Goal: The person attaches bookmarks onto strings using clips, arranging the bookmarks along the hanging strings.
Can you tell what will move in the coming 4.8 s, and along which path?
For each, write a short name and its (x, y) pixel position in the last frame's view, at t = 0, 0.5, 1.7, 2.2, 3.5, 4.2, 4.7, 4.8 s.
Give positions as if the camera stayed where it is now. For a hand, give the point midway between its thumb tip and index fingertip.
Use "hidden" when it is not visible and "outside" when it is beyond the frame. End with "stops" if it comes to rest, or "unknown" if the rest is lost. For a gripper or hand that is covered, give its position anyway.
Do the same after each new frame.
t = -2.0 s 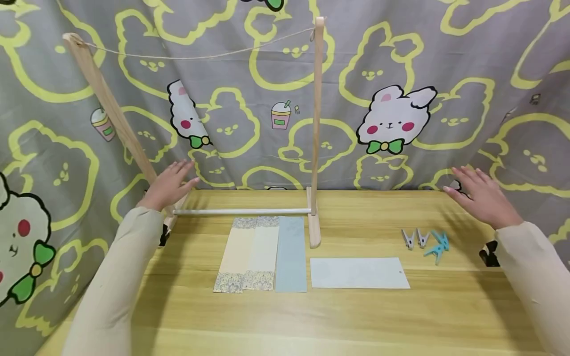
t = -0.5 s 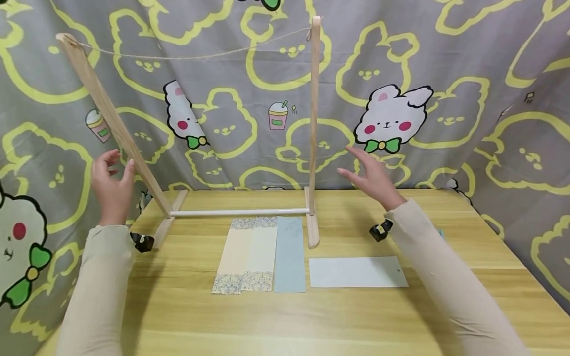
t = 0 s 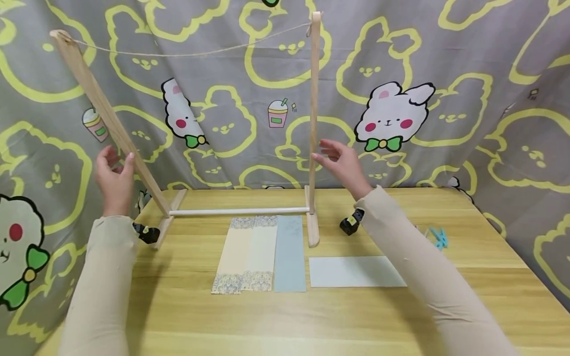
wooden rack with strings: (240, 211) (240, 211) (246, 211) (255, 210) (282, 208) (290, 208) (296, 208) (297, 208)
left hand: (117, 148) (132, 149) (141, 153) (152, 154) (187, 150) (199, 149) (205, 149) (206, 148)
right hand: (317, 148) (309, 148) (322, 149) (335, 148) (371, 146) (384, 145) (390, 146) (392, 145)

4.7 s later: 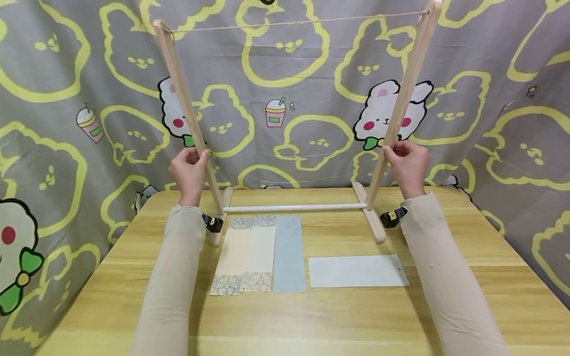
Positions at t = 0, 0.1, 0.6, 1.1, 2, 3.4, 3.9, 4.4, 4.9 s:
left hand: (203, 149) (203, 148) (206, 149) (207, 148) (208, 151) (218, 209) (220, 234) (221, 252) (222, 257)
right hand: (389, 144) (391, 144) (393, 144) (393, 143) (392, 145) (430, 207) (443, 222) (450, 230) (441, 229)

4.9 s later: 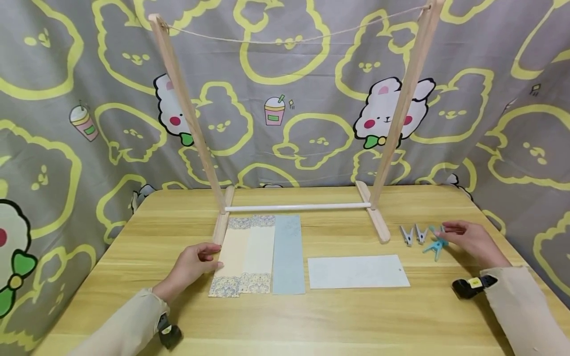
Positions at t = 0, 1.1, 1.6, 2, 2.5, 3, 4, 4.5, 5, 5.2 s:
peach bookmark with patterned ends: (232, 253) (232, 255) (231, 256) (230, 256) (229, 255) (225, 257) (222, 237) (232, 218) (237, 201) (241, 196)
blue plastic clip: (438, 232) (438, 232) (438, 232) (438, 231) (442, 232) (440, 228) (410, 195) (385, 172) (366, 150) (357, 141)
left hand: (220, 258) (223, 262) (221, 261) (224, 265) (219, 263) (209, 258) (206, 240) (214, 224) (218, 209) (222, 204)
right hand: (442, 229) (437, 230) (437, 231) (440, 230) (442, 226) (438, 220) (413, 189) (387, 165) (368, 142) (358, 134)

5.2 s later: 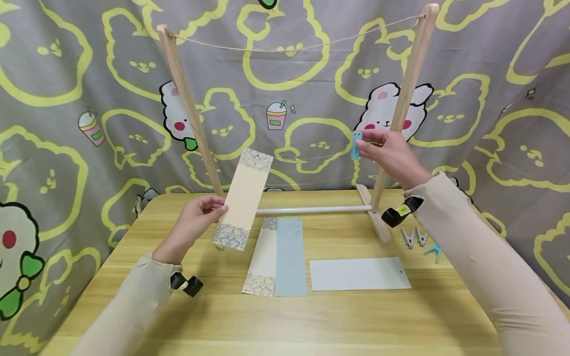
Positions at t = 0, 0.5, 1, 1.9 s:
peach bookmark with patterned ends: (244, 198) (254, 186) (255, 173) (249, 155)
blue plastic clip: (356, 144) (333, 130) (313, 109) (286, 70)
left hand: (225, 206) (236, 195) (236, 183) (232, 167)
right hand: (357, 138) (332, 122) (312, 100) (284, 59)

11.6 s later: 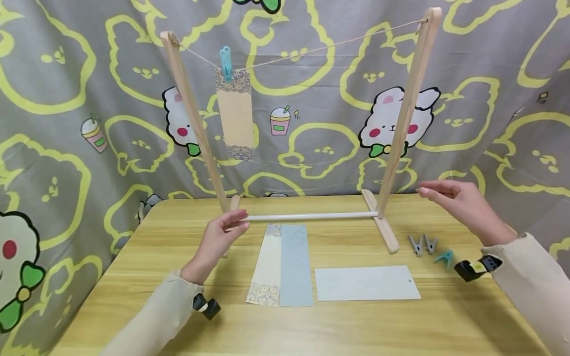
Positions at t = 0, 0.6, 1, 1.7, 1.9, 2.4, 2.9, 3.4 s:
left hand: (247, 219) (252, 241) (255, 251) (259, 252) (259, 251) (265, 254) (265, 258) (260, 258)
right hand: (424, 189) (446, 230) (453, 248) (450, 254) (447, 256) (440, 262) (437, 265) (440, 258)

